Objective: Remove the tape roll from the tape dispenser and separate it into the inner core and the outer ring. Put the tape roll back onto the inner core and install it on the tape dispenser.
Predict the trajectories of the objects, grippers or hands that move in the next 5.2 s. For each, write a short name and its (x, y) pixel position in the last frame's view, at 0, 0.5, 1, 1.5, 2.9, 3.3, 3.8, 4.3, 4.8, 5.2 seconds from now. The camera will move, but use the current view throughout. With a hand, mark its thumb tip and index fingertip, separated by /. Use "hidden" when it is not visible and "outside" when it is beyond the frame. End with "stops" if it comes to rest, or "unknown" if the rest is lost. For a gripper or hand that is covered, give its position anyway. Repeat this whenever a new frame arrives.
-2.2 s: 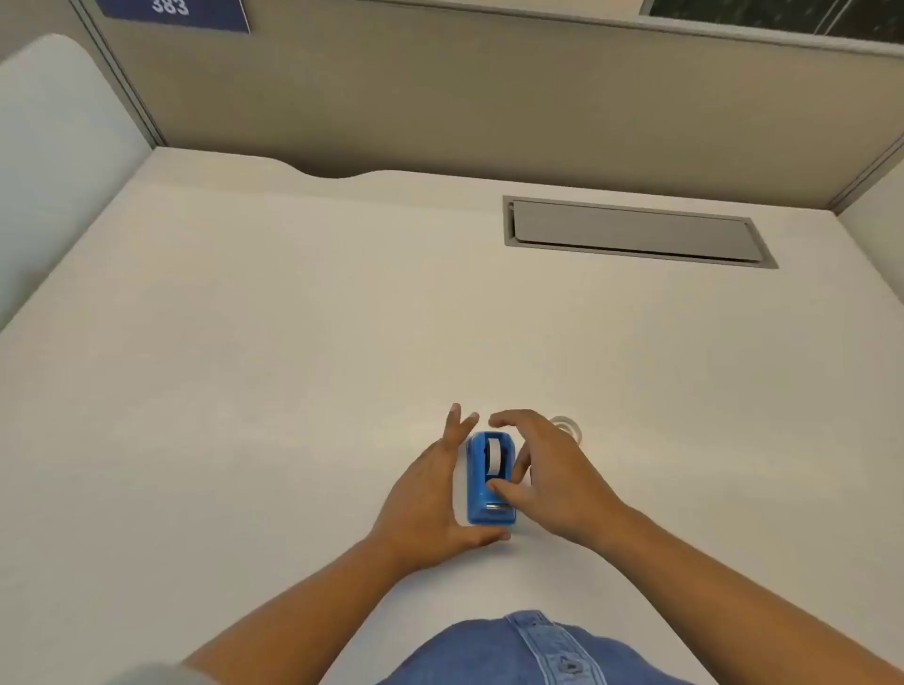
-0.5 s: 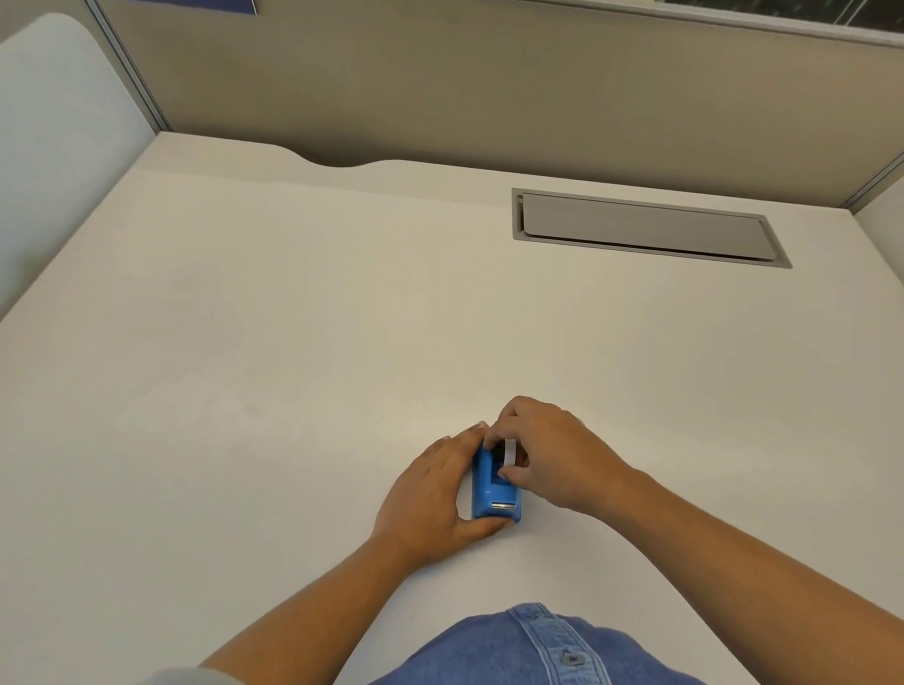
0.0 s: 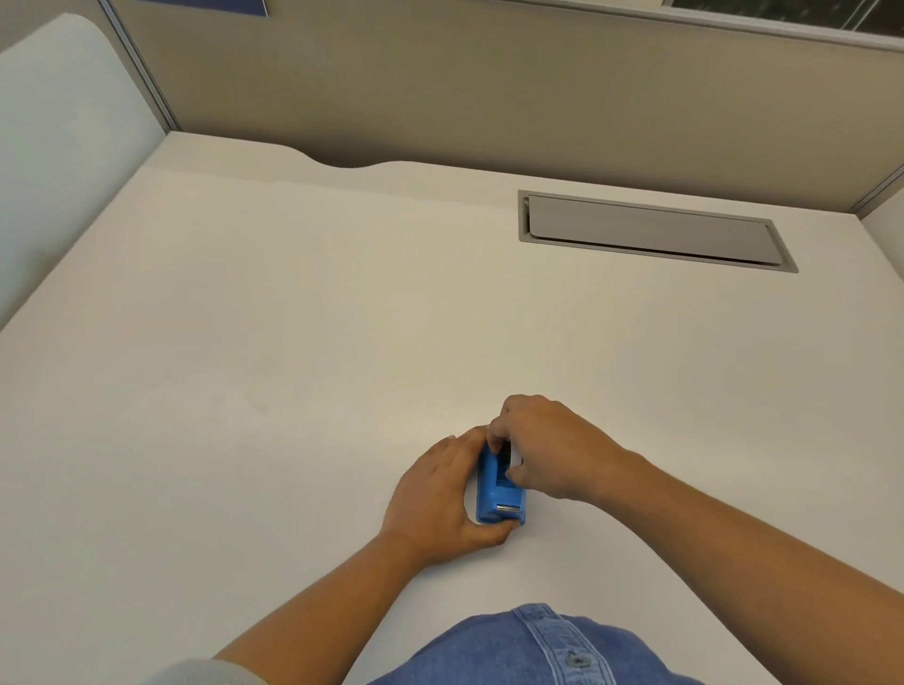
white tape ring: (513, 456) (503, 457) (521, 473) (547, 496) (598, 501) (597, 469) (584, 481) (589, 478) (593, 485) (593, 485)
black inner core: (504, 455) (495, 452) (516, 456) (527, 477) (537, 474) (526, 454) (522, 457) (525, 455) (519, 465) (515, 475)
left hand: (519, 520)/(498, 440) (521, 524)/(495, 455) (528, 506)/(492, 418) (531, 485)/(537, 466) (556, 502)/(536, 450) (530, 478)/(522, 432) (545, 491)/(526, 442) (528, 481)/(523, 439) (527, 492)/(519, 453) (526, 509)/(513, 461)
right hand: (513, 464)/(492, 451) (509, 461)/(490, 456) (525, 475)/(509, 464) (524, 489)/(514, 484) (568, 505)/(565, 442) (570, 484)/(577, 441) (558, 494)/(574, 463) (567, 482)/(585, 458) (562, 441)/(574, 406) (568, 440)/(577, 409)

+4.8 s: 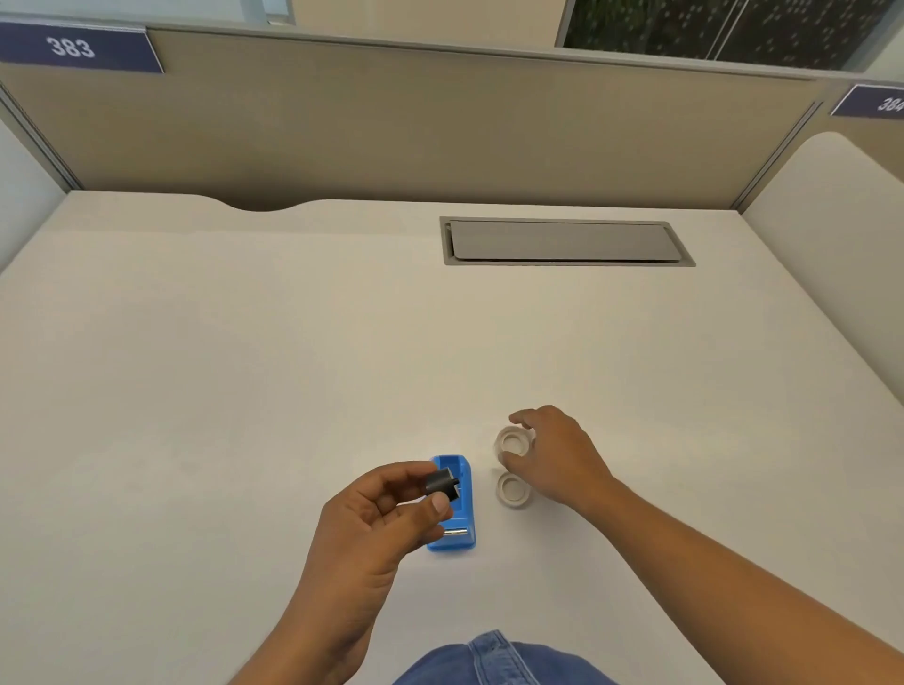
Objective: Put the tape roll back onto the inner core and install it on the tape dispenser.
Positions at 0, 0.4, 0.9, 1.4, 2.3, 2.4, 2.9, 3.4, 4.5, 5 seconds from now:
clear tape roll: (513, 443) (518, 438) (480, 508) (467, 524) (456, 513) (458, 516) (460, 517) (452, 492) (453, 470) (450, 472)
black inner core: (442, 484) (436, 496) (438, 491) (450, 505) (459, 507) (460, 510) (453, 512) (447, 495) (445, 477) (445, 478)
left hand: (452, 510)/(443, 472) (446, 527)/(437, 482) (446, 517)/(423, 503) (457, 524)/(442, 507) (447, 515)/(453, 501) (448, 516)/(455, 501) (447, 515)/(451, 505) (443, 489)/(447, 482) (439, 489)/(416, 439) (461, 538)/(432, 449)
right hand: (502, 452)/(510, 417) (507, 450)/(512, 419) (483, 519)/(480, 477) (476, 530)/(472, 476) (483, 513)/(465, 492) (479, 516)/(468, 498) (478, 511)/(470, 505) (466, 491)/(461, 488) (476, 484)/(462, 465) (448, 488)/(441, 443)

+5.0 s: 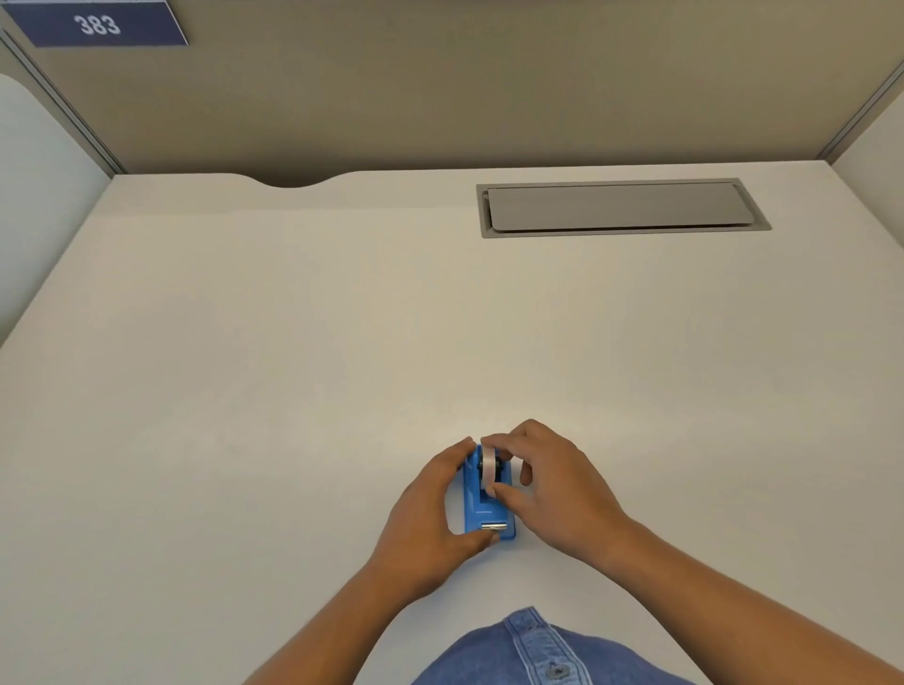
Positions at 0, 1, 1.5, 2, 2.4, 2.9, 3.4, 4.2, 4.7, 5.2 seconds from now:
left hand: (500, 533)/(469, 439) (500, 532)/(468, 441) (507, 532)/(469, 438) (478, 480)/(487, 461) (490, 476)/(483, 437) (500, 498)/(493, 452) (494, 471)/(490, 450) (469, 458)/(481, 451) (465, 462)/(484, 441) (473, 473)/(487, 441)
right hand: (486, 481)/(479, 433) (489, 491)/(481, 441) (488, 496)/(485, 453) (489, 496)/(482, 452) (487, 487)/(493, 445) (494, 480)/(487, 452) (494, 462)/(490, 456) (497, 491)/(482, 448) (485, 493)/(483, 446) (482, 493)/(482, 441)

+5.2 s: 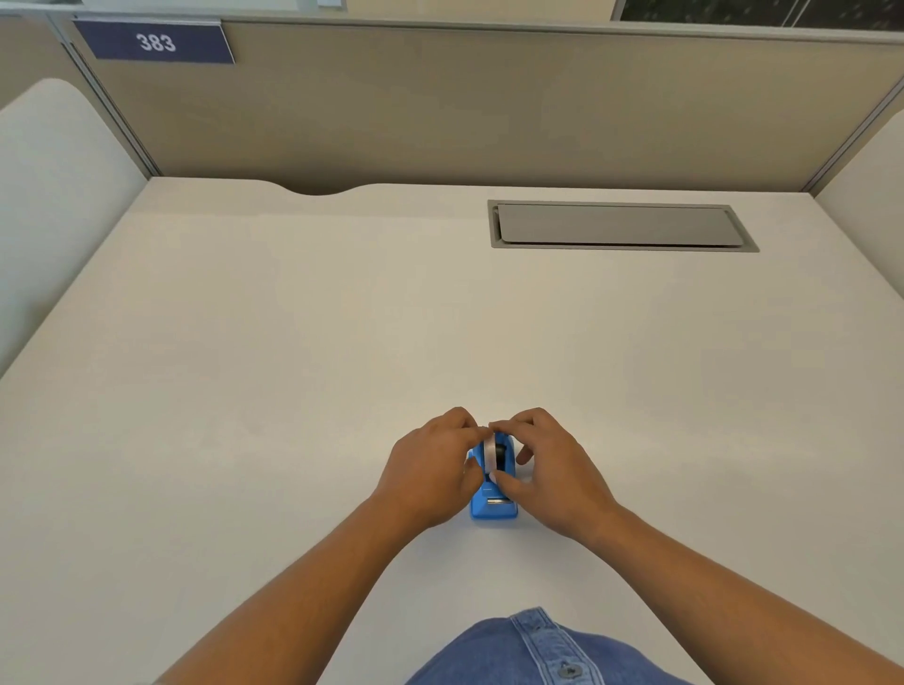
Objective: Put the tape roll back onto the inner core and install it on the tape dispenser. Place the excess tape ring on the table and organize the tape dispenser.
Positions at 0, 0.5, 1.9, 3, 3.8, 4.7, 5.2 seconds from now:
left hand: (481, 452)/(494, 425) (492, 443)/(494, 428) (487, 424)/(490, 432) (476, 419)/(481, 433) (482, 425)/(483, 431) (492, 520)/(473, 417) (495, 517)/(474, 422)
right hand: (489, 472)/(489, 425) (487, 465)/(490, 431) (486, 464)/(490, 433) (488, 474)/(492, 431) (494, 434)/(494, 437) (501, 490)/(500, 489) (500, 516)/(501, 515)

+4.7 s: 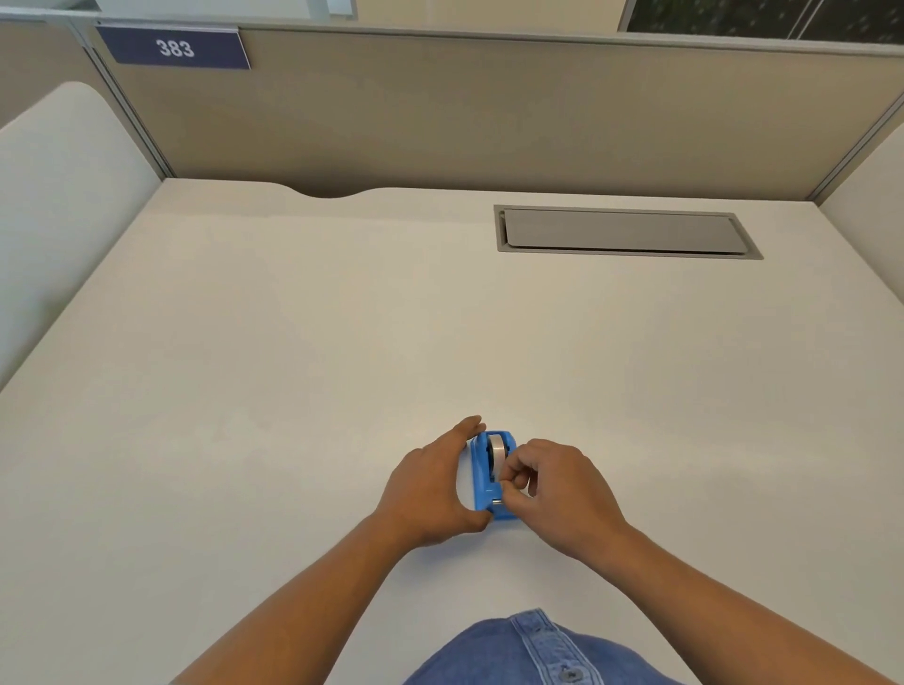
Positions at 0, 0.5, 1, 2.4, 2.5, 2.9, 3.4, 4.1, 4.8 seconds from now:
left hand: (496, 518)/(478, 416) (498, 515)/(479, 421) (499, 515)/(479, 420) (500, 507)/(481, 418) (501, 507)/(481, 417) (502, 507)/(481, 417) (501, 503)/(480, 414) (484, 472)/(449, 410) (450, 483)/(440, 436)
right hand: (505, 488)/(504, 487) (504, 514)/(505, 512) (509, 545)/(509, 545) (502, 514)/(515, 490) (497, 505)/(516, 496) (496, 500)/(526, 505) (494, 506)/(523, 502) (518, 512)/(531, 496) (538, 510)/(547, 458)

